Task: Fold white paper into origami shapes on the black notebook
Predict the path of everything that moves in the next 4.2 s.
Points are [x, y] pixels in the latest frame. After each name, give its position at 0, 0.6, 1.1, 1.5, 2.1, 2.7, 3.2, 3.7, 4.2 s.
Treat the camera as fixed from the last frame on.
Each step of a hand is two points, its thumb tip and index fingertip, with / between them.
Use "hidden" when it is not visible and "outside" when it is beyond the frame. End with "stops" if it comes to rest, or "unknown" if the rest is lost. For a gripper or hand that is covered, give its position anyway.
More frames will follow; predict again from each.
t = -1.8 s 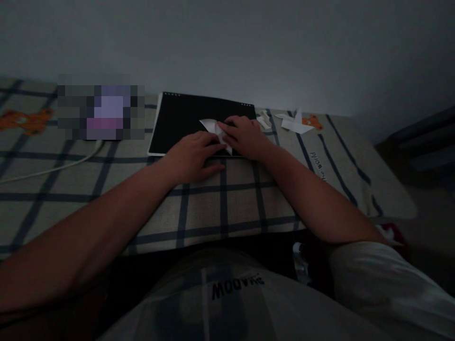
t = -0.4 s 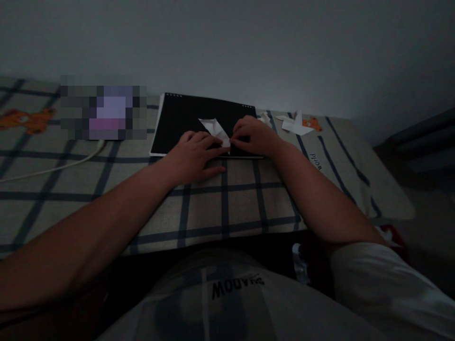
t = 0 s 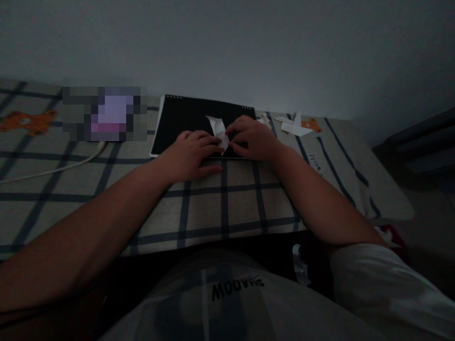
white folded origami paper: [219, 133] [222, 134] [222, 134] [223, 139] [223, 141] [219, 141] stops
left hand: [219, 165]/[223, 152] [219, 163]/[221, 148] [219, 164]/[222, 148] [217, 162]/[216, 151] [219, 160]/[221, 146] [220, 162]/[220, 142] [223, 171]/[220, 144] [224, 174]/[223, 147] [224, 178]/[224, 148]
right hand: [229, 145]/[227, 150] [227, 145]/[223, 151] [227, 144]/[221, 147] [229, 134]/[219, 130] [230, 134]/[224, 136] [227, 143]/[227, 144] [230, 147]/[231, 149] stops

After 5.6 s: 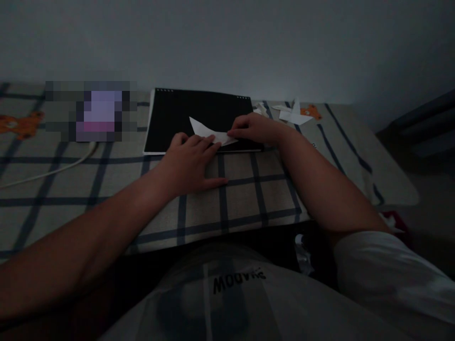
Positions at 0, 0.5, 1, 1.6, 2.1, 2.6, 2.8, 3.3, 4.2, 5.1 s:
white folded origami paper: [213, 135] [212, 135] [210, 132] [206, 128] stops
left hand: [224, 175]/[223, 142] [223, 170]/[222, 142] [216, 160]/[218, 139] [218, 163]/[216, 137] [215, 159]/[217, 137] [216, 158]/[220, 137] [219, 158]/[218, 137] [213, 158]/[216, 147] [213, 164]/[218, 152] [212, 164]/[218, 150]
right hand: [224, 137]/[229, 140] [226, 137]/[230, 141] [226, 141]/[229, 143] [221, 148]/[222, 149] [221, 147]/[216, 149] [219, 146]/[217, 148] [217, 146]/[216, 147] [218, 146]/[217, 147] [221, 143]/[214, 148] [223, 145]/[216, 147]

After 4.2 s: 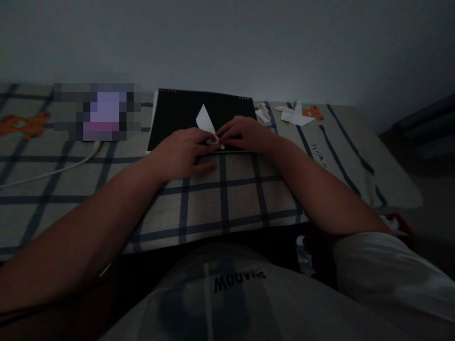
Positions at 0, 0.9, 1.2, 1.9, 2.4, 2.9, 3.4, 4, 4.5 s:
white folded origami paper: [208, 126] [209, 126] [210, 126] [202, 133] [201, 133] [205, 135] [204, 140] [208, 148] [210, 148]
left hand: [215, 164]/[220, 152] [214, 164]/[220, 151] [208, 153]/[215, 146] [209, 150]/[211, 150] [210, 152]/[209, 150] [209, 145]/[212, 142] [203, 123]/[204, 125] [206, 128]/[210, 135] [210, 131]/[206, 136]
right hand: [223, 143]/[216, 148] [224, 145]/[218, 147] [221, 148]/[217, 150] [222, 144]/[213, 146] [224, 145]/[216, 145] [221, 140]/[216, 142] [217, 108]/[218, 132] [211, 120]/[219, 134] [210, 124]/[218, 134]

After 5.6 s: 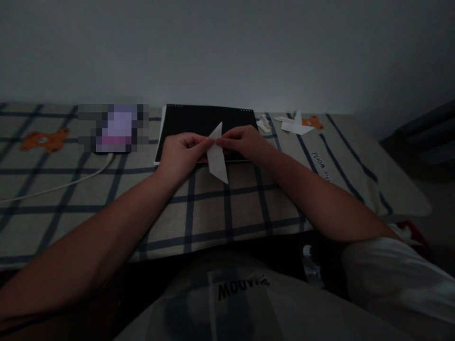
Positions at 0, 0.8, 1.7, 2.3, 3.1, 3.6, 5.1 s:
white folded origami paper: [217, 153] [219, 144] [216, 152] [216, 161] [217, 167] [218, 142] [221, 131]
left hand: [214, 139]/[210, 145] [216, 143]/[213, 145] [212, 140]/[208, 143] [212, 140]/[205, 145] [210, 138]/[205, 143] [214, 142]/[208, 142] [225, 140]/[217, 125]
right hand: [210, 144]/[215, 148] [214, 140]/[219, 143] [211, 152]/[216, 152] [206, 153]/[216, 155] [206, 159]/[216, 160] [213, 131]/[222, 139] [221, 125]/[217, 123]

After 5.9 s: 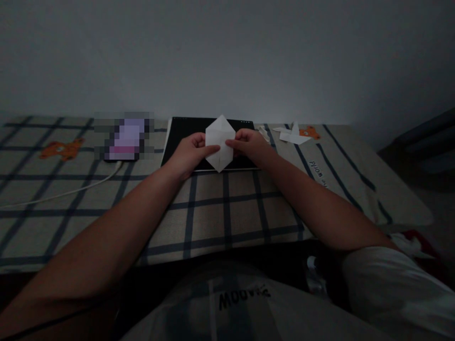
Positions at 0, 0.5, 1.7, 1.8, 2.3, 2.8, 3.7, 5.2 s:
white folded origami paper: [220, 143] [217, 146] [218, 153] [217, 153] [216, 151] [216, 150] [217, 151] [221, 153]
left hand: [221, 149]/[213, 143] [217, 152]/[209, 129] [218, 160]/[219, 160] [217, 159]/[220, 156] [217, 161]/[222, 149] [218, 163]/[220, 152] [217, 163]/[219, 151] [217, 166]/[224, 157]
right hand: [218, 141]/[235, 143] [226, 139]/[233, 148] [229, 158]/[230, 162] [229, 159]/[230, 162] [228, 169]/[219, 159] [226, 163]/[222, 165] [226, 166]/[223, 168] [233, 156]/[227, 156]

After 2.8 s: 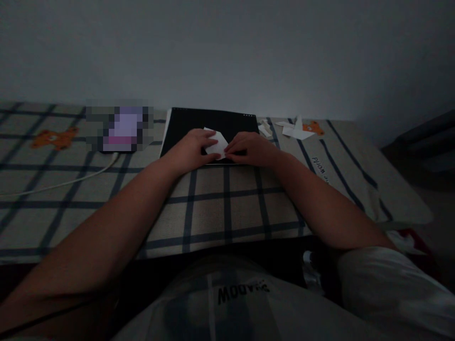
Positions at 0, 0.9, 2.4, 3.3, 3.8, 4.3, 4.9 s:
right hand: [227, 158]/[223, 160] [226, 160]/[223, 162] [234, 150]/[227, 150] [229, 151]/[226, 153] [238, 157]/[234, 160] [230, 152]/[230, 154] [232, 154]/[235, 156]

